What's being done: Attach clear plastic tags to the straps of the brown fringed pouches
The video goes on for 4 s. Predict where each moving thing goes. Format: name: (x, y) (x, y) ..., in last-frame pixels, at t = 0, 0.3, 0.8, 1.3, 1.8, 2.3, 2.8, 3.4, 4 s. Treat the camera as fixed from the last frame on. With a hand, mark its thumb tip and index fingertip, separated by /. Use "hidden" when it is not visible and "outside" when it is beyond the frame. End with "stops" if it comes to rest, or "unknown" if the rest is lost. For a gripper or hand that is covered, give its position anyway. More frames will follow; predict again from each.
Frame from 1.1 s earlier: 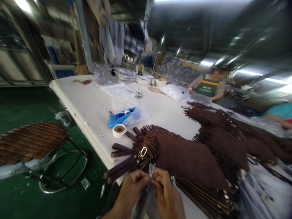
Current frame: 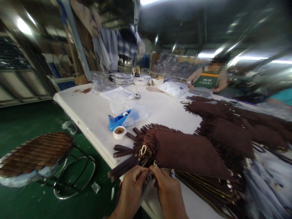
long clear plastic sleeve: (149, 187) (150, 187) (152, 193) (156, 193) (159, 189) (158, 188) (157, 190) (156, 190) (155, 190)
left hand: (147, 171)/(150, 175) (148, 172)/(151, 172) (152, 174)/(151, 178) (154, 180)/(156, 182) (155, 179)/(157, 183) (154, 177)/(160, 183) (156, 179)/(155, 183) (147, 171)/(149, 181) (151, 180)/(150, 183)
right hand: (161, 180)/(149, 170) (161, 178)/(149, 171) (160, 180)/(153, 168) (160, 185)/(156, 186) (164, 194)/(156, 196) (160, 192)/(154, 199) (162, 196)/(155, 196) (159, 193)/(154, 198) (159, 194)/(153, 197)

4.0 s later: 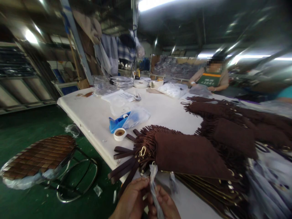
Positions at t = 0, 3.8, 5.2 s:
left hand: (150, 181)/(150, 184) (157, 158)/(151, 147) (137, 181)/(133, 190)
right hand: (157, 195)/(152, 198) (216, 153)/(214, 142) (208, 181)/(205, 175)

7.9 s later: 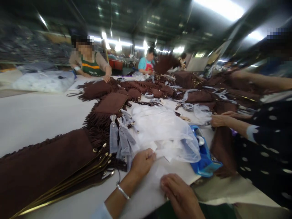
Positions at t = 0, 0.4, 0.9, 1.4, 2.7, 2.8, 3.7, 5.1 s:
small clear plastic sleeve: (157, 170) (124, 192) outside outside outside outside outside outside
left hand: (156, 155)/(156, 158) (124, 199)/(124, 196) outside outside outside outside outside outside
right hand: (166, 184)/(164, 187) (132, 184)/(136, 194) outside outside outside outside outside outside

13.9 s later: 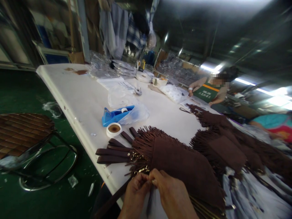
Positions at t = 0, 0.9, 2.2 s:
small clear plastic sleeve: (151, 196) (153, 198) (155, 202)
right hand: (158, 181)/(152, 183) (161, 182)/(157, 179) (157, 197)/(152, 187)

